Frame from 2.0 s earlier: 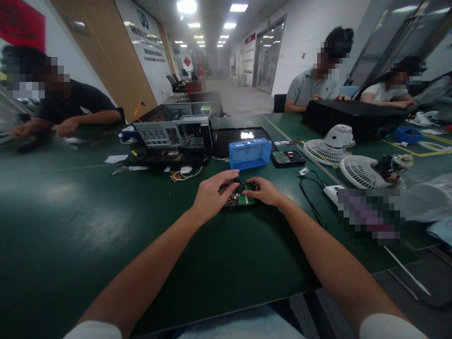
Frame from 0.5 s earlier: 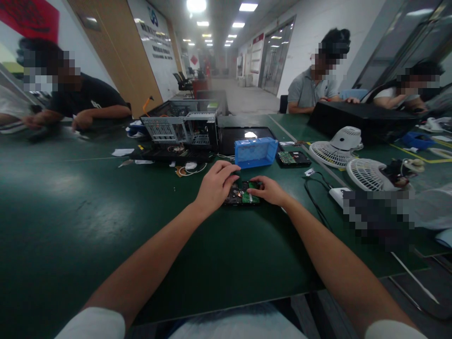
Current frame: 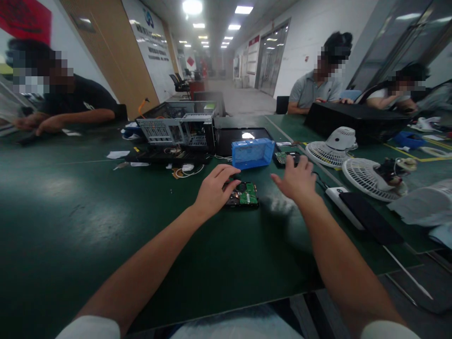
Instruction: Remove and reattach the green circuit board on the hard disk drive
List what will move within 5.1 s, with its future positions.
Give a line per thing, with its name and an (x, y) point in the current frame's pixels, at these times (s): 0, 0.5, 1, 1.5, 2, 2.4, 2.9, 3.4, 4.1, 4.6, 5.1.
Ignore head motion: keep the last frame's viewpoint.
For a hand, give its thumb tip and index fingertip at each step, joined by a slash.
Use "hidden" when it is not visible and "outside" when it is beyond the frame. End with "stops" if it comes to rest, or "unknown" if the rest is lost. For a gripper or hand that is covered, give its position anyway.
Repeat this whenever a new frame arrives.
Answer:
left hand: (237, 181)/(241, 172) (237, 180)/(241, 171) (235, 178)/(240, 170) (240, 181)/(234, 175) (233, 177)/(241, 172) (240, 183)/(239, 174) (239, 180)/(233, 175) (236, 179)/(244, 169) (234, 178)/(239, 171) (238, 181)/(243, 172) (242, 183)/(238, 172)
right hand: (271, 173)/(287, 157) (307, 175)/(332, 170) (255, 181)/(257, 174) (249, 190)/(249, 178) (249, 190)/(249, 184) stops

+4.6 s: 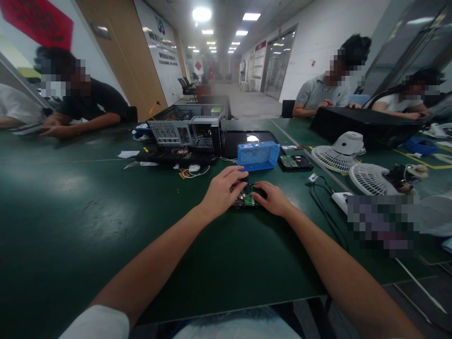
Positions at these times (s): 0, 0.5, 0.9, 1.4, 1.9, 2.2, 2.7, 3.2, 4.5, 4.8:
left hand: (244, 183)/(249, 174) (247, 185)/(243, 174) (239, 179)/(246, 173) (246, 181)/(248, 177) (242, 179)/(250, 177) (241, 179)/(248, 176) (245, 184)/(249, 186) (252, 193)/(245, 191) (247, 185)/(246, 176) (245, 185)/(249, 175)

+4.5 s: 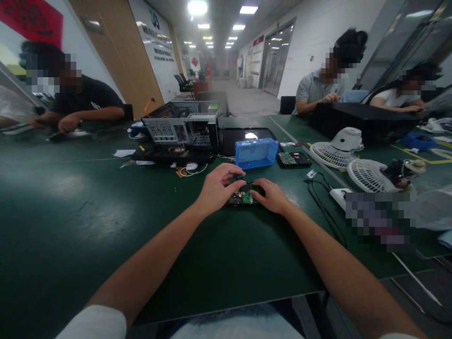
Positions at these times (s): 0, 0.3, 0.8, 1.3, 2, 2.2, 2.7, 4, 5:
left hand: (245, 182)/(244, 173) (243, 182)/(247, 172) (247, 184)/(247, 173) (241, 181)/(248, 174) (230, 169)/(231, 167) (230, 169)/(232, 165) (230, 166)/(232, 166) (227, 166)/(230, 165) (227, 164)/(230, 164)
right hand: (252, 192)/(251, 185) (252, 192)/(250, 187) (256, 209)/(251, 187) (248, 198)/(253, 184) (249, 198)/(249, 197) (250, 196)/(250, 197) (248, 194)/(250, 184) (245, 207)/(243, 190) (248, 206)/(243, 190)

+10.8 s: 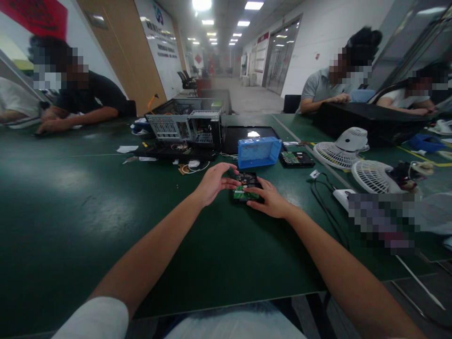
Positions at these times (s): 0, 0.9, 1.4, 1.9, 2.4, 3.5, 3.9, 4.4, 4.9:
small screwdriver with dark green handle: (230, 174) (230, 174) (230, 175) (227, 173) (231, 173) (233, 177) (217, 158) (171, 155) hidden
left hand: (230, 165)/(236, 167) (230, 165)/(233, 167) (231, 166)/(237, 168) (227, 164)/(233, 166) (232, 165)/(234, 166) (238, 169)/(241, 171) (215, 146)/(223, 153) (187, 161)/(179, 158) unknown

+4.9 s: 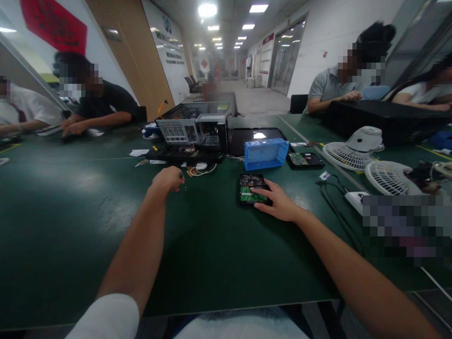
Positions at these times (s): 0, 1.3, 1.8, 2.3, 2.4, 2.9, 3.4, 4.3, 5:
small screwdriver with dark green handle: hidden (193, 169) (237, 192) (239, 193) (239, 193) (236, 190) (237, 193) stops

